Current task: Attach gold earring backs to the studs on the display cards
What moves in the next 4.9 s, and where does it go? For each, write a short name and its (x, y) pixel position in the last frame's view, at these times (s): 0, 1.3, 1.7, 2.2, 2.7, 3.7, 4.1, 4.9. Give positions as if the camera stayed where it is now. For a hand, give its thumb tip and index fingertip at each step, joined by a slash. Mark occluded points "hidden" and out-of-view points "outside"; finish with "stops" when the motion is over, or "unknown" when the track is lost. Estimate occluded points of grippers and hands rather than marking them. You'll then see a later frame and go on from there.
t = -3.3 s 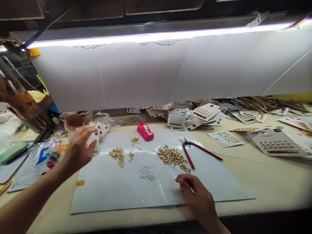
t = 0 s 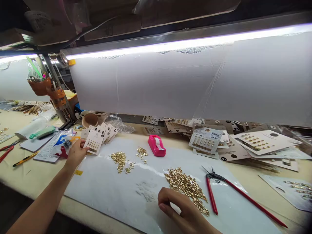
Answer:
white display card of gold earrings: (94, 142) (134, 197) (137, 194) (143, 202) (142, 197) (149, 210) (131, 190) (87, 137)
left hand: (88, 146)/(87, 143) (121, 177)/(143, 181) (143, 198)/(151, 189) (151, 211)/(157, 204) (152, 207)/(157, 195) (157, 217)/(160, 210) (137, 195)/(140, 188) (96, 148)/(90, 135)
right hand: (161, 202)/(165, 212) (151, 186)/(145, 172) (160, 193)/(148, 183) (166, 201)/(153, 194) (163, 197)/(151, 188) (171, 189)/(166, 190) outside unknown

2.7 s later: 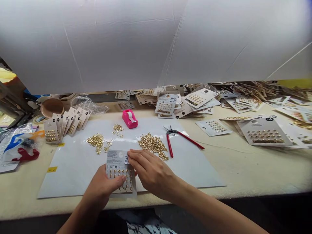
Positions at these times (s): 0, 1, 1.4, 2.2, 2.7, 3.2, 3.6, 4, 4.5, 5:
white display card of gold earrings: (120, 172) (127, 180) (108, 170) (49, 132) (49, 140) stops
white display card of gold earrings: (166, 105) (166, 105) (166, 105) (166, 105) (166, 105) (165, 102) (137, 122) (99, 142) (106, 141) (91, 130)
left hand: (129, 177)/(132, 164) (133, 183)/(136, 175) (114, 173)/(117, 164) (66, 141)/(53, 128) (96, 148)/(95, 137) (104, 146)/(108, 139) (110, 155)/(113, 146) (100, 146)/(105, 137) (104, 149)/(109, 141) (94, 138)/(92, 131)
right hand: (137, 165)/(127, 161) (143, 155)/(139, 158) (174, 181)/(174, 184) unknown

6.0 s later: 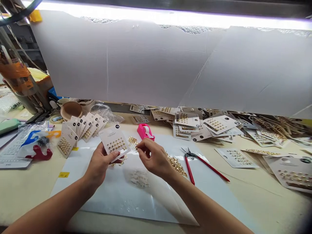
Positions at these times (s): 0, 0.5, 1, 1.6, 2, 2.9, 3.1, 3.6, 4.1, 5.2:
white display card of gold earrings: (115, 142) (118, 145) (120, 146) (120, 146) (122, 146) (129, 155) (124, 151) (125, 151) (123, 147) (126, 148)
red-handled pliers: (197, 162) (197, 162) (197, 162) (197, 162) (197, 162) (197, 162) (197, 162) (197, 162) (197, 162) (204, 163)
left hand: (121, 151)/(116, 142) (125, 155)/(120, 145) (126, 156)/(121, 146) (125, 158)/(122, 146) (126, 157)/(123, 147) (130, 164)/(127, 151) (129, 160)/(124, 150) (131, 162)/(131, 156) (127, 159)/(128, 148) (130, 157)/(129, 147)
right hand: (138, 150)/(136, 152) (131, 157)/(130, 160) (131, 156)/(130, 161) (128, 158)/(128, 164) (131, 158)/(133, 162) (129, 166)/(131, 168) (132, 162)/(131, 163) (132, 162)/(130, 163) (159, 149)/(155, 148) (200, 164)/(202, 160)

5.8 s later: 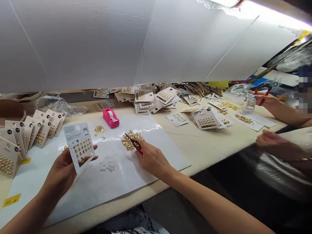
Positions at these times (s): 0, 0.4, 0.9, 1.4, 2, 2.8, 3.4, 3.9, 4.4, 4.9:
red-handled pliers: (140, 150) (138, 152) (149, 152) (152, 164) (152, 164) (105, 171) (102, 169) (102, 170) (134, 143) (157, 136)
left hand: (86, 156)/(87, 145) (88, 156)/(89, 145) (88, 157)/(88, 145) (83, 155)/(84, 142) (84, 155)/(86, 142) (86, 158)/(90, 148) (84, 158)/(87, 149) (87, 159)/(89, 155) (85, 155)/(87, 151) (81, 153)/(82, 146)
right hand: (139, 152)/(135, 142) (139, 151)/(134, 141) (142, 157)/(139, 144) (149, 167)/(147, 151) (148, 168)/(148, 153) (101, 180)/(102, 153) (99, 177)/(100, 153) (98, 176)/(98, 154) (128, 146)/(131, 131) (148, 133)/(149, 128)

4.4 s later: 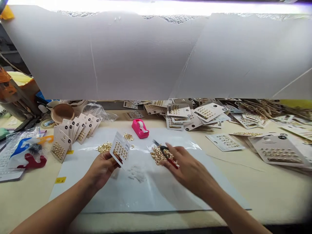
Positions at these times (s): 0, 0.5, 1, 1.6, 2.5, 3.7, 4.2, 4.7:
white display card of gold earrings: (120, 150) (117, 147) (115, 145) (116, 146) (117, 147) (118, 148) (118, 148) (121, 152)
red-handled pliers: (170, 157) (197, 155) (192, 153) stops
left hand: (122, 156)/(122, 153) (115, 154)/(117, 148) (116, 152)/(115, 147) (117, 152)/(117, 147) (118, 153)/(118, 147) (120, 153)/(120, 149) (120, 155)/(121, 151) (123, 158)/(122, 161)
right hand: (161, 158)/(165, 143) (184, 149)/(185, 145) (149, 160)/(144, 163) (145, 159)/(145, 161) (147, 158)/(146, 160) (146, 157)/(142, 159) (142, 156)/(140, 158) (127, 156)/(124, 157)

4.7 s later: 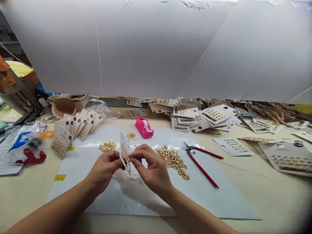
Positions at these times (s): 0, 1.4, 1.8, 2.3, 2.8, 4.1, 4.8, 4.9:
white display card of gold earrings: (125, 153) (126, 154) (125, 156) (122, 146) (125, 142) (112, 139) (116, 141) (116, 141)
left hand: (127, 159)/(126, 162) (128, 162)/(125, 164) (128, 165)/(124, 165) (121, 158)/(120, 161) (115, 149)/(111, 146) (116, 149)/(110, 139) (120, 153)/(115, 142) (121, 153)/(116, 142)
right hand: (131, 157)/(128, 158) (131, 160)/(128, 162) (128, 162)/(129, 167) (137, 154)/(138, 160) (134, 153)/(134, 156) (127, 153)/(125, 152) (126, 150)/(124, 153) (126, 150)/(124, 153)

